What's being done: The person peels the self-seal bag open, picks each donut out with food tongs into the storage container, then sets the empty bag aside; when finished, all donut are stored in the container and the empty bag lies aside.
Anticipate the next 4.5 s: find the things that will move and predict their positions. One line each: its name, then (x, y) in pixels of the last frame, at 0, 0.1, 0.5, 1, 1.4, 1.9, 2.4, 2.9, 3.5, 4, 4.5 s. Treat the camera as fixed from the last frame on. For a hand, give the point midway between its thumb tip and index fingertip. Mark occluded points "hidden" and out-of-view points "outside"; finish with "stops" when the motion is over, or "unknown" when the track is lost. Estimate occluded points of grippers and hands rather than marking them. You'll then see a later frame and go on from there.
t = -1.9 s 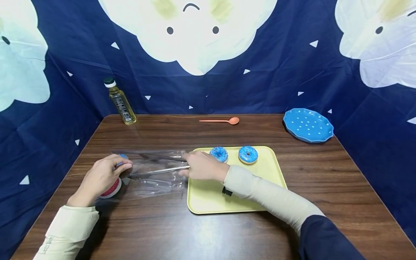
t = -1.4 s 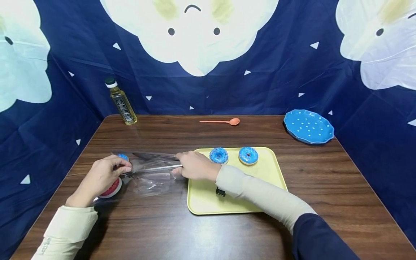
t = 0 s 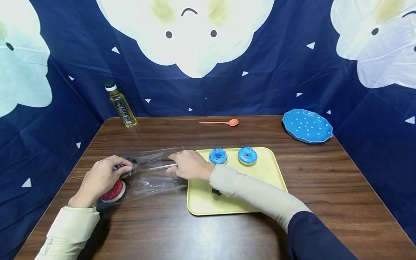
metal food tongs: (151, 165) (154, 165) (167, 164) (181, 165) (182, 168) (174, 171) (177, 173) (199, 170) (226, 171) (244, 179) (256, 182)
blue frosted donut: (127, 162) (127, 162) (136, 165) (149, 168) (148, 169) (148, 169) (148, 171) (170, 168) (193, 168) (208, 177) (220, 184)
right hand: (161, 165) (163, 165) (176, 163) (194, 171) (192, 175) (184, 178) (184, 177) (207, 174) (234, 175) (253, 181) (268, 184)

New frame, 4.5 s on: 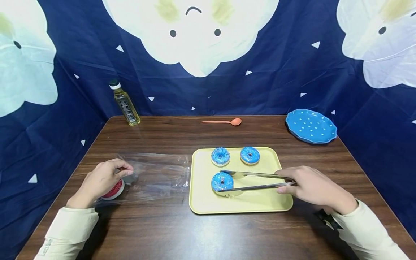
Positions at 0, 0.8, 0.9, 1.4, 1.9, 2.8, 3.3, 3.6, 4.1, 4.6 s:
metal food tongs: (258, 181) (251, 170) (245, 170) (214, 169) (187, 169) (162, 168) (154, 171) (152, 171) (154, 170) (164, 166)
red frosted donut: (113, 188) (113, 188) (113, 188) (113, 188) (113, 188) (113, 188) (113, 188) (113, 188) (117, 183) (129, 178)
right hand: (270, 184) (262, 174) (256, 171) (225, 172) (197, 171) (166, 167) (160, 168) (159, 167) (160, 167) (172, 163)

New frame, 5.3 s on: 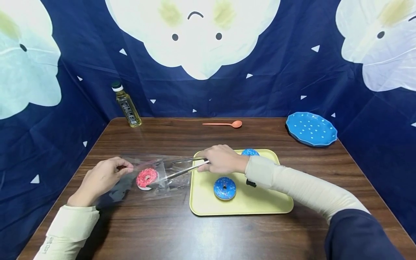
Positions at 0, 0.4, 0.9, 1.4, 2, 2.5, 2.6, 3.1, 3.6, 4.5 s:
metal food tongs: (182, 166) (174, 167) (187, 164) (206, 159) (236, 159) (254, 163) (256, 165) (277, 173) (293, 184) (303, 179)
red frosted donut: (148, 178) (146, 178) (157, 172) (174, 163) (200, 157) (215, 161) (217, 162) (234, 167) (249, 179) (256, 186)
left hand: (126, 170) (126, 170) (125, 171) (124, 172) (128, 173) (133, 179) (133, 180) (137, 181) (137, 183) (139, 184)
right hand: (190, 165) (181, 165) (194, 162) (217, 158) (250, 159) (266, 166) (268, 168) (290, 178) (305, 189) (315, 186)

